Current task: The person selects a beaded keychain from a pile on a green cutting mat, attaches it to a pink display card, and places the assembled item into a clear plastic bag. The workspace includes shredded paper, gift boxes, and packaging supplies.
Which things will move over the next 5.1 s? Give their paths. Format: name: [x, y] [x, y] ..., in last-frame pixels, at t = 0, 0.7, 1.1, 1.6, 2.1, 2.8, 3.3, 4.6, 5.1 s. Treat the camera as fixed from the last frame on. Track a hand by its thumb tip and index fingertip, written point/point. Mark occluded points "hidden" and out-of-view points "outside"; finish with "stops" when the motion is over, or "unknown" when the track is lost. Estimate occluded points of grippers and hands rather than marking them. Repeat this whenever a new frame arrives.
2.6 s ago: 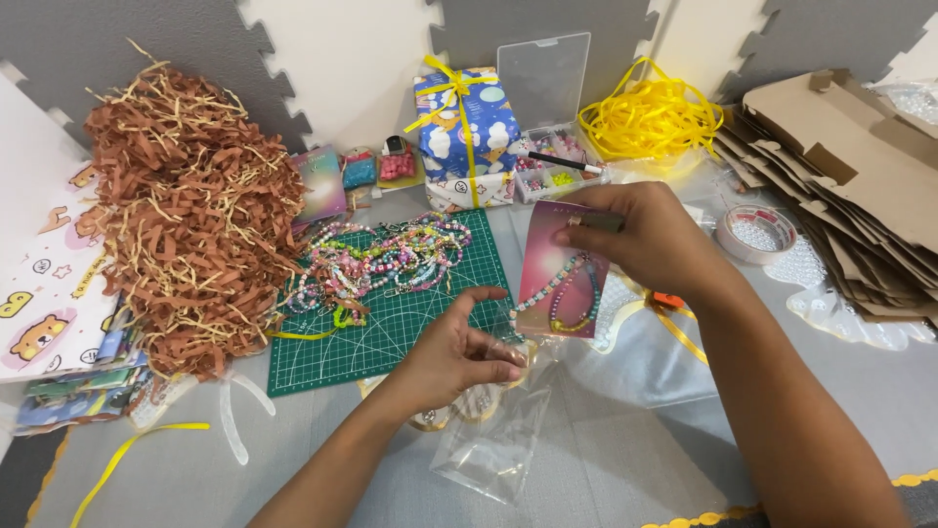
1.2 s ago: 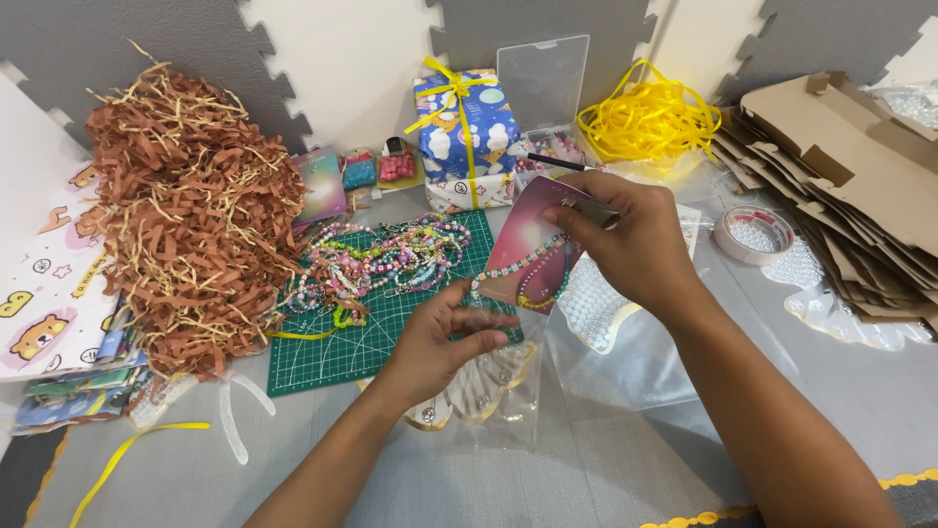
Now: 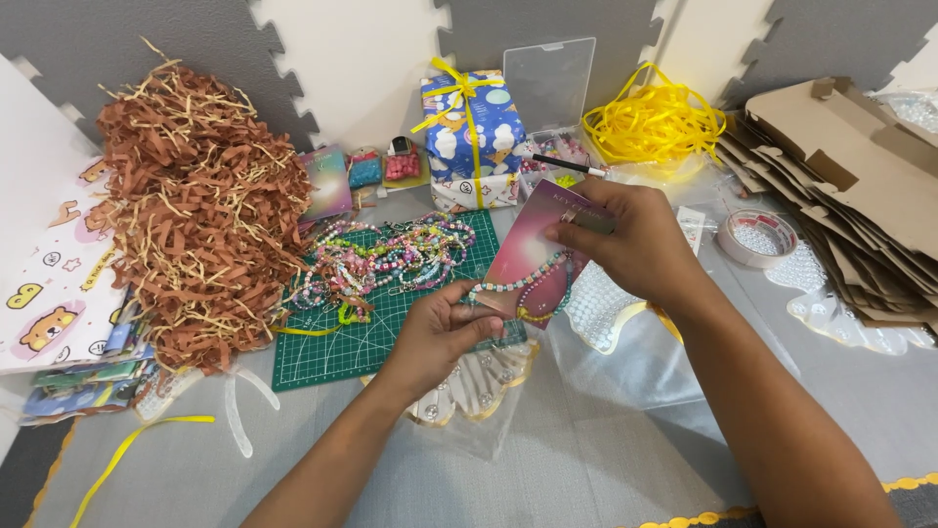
pink display card with beaded keychain: [538, 254] [536, 254] [531, 254] [534, 270] [525, 283] [507, 314] [499, 328] [493, 334] [492, 325]
clear plastic bag: [481, 384] [479, 385] [479, 381] [514, 406] [522, 401] [507, 383] [490, 379] [469, 352] [486, 343]
left hand: [506, 326]/[499, 283] [513, 339]/[511, 292] [497, 314]/[504, 299] [499, 318]/[514, 328] [486, 307]/[509, 319] [463, 276]/[511, 301] [476, 282]/[508, 300] [455, 324]/[467, 334] [469, 333]/[491, 309]
right hand: [550, 238]/[542, 207] [532, 243]/[533, 211] [536, 234]/[538, 203] [529, 238]/[536, 207] [527, 251]/[520, 219] [509, 289]/[504, 267] [515, 280]/[517, 286] [519, 310]/[511, 300] [515, 272]/[513, 260]

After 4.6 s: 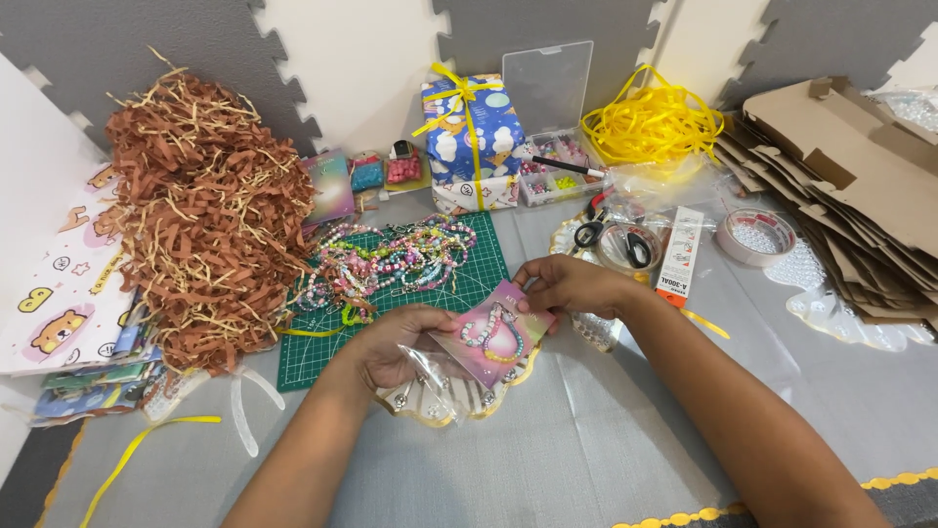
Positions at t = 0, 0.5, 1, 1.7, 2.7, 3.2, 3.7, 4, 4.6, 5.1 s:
clear plastic bag: [472, 352] [488, 343] [490, 338] [497, 319] [492, 318] [499, 342] stops
left hand: [458, 325]/[470, 334] [472, 334]/[493, 310] [471, 324]/[488, 297] [484, 333]/[491, 282] [465, 290]/[469, 283] [462, 281]/[466, 274] [454, 285]/[458, 272] [450, 288]/[459, 276] [436, 281]/[444, 273] [474, 307]/[475, 291]
right hand: [521, 310]/[513, 301] [516, 273]/[515, 262] [510, 270]/[508, 262] [514, 264]/[512, 256] [502, 271]/[494, 275] [497, 282]/[491, 283] [497, 282]/[490, 267] [502, 278]/[495, 272] [504, 277]/[499, 275] [527, 269]/[506, 250]

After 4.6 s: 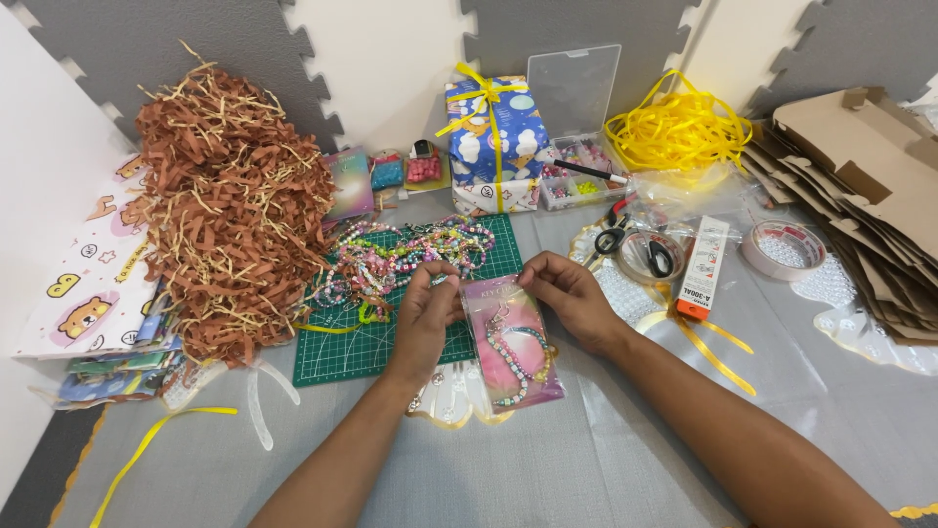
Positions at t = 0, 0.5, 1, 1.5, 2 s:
left hand: [451, 280]/[459, 273] [487, 308]/[489, 292] [489, 305]/[485, 285] [478, 289]/[485, 282] [474, 291]/[484, 288]
right hand: [519, 279]/[514, 277] [543, 272]/[522, 251] [510, 284]/[506, 281] [514, 278]/[510, 284] [506, 297]/[506, 289]

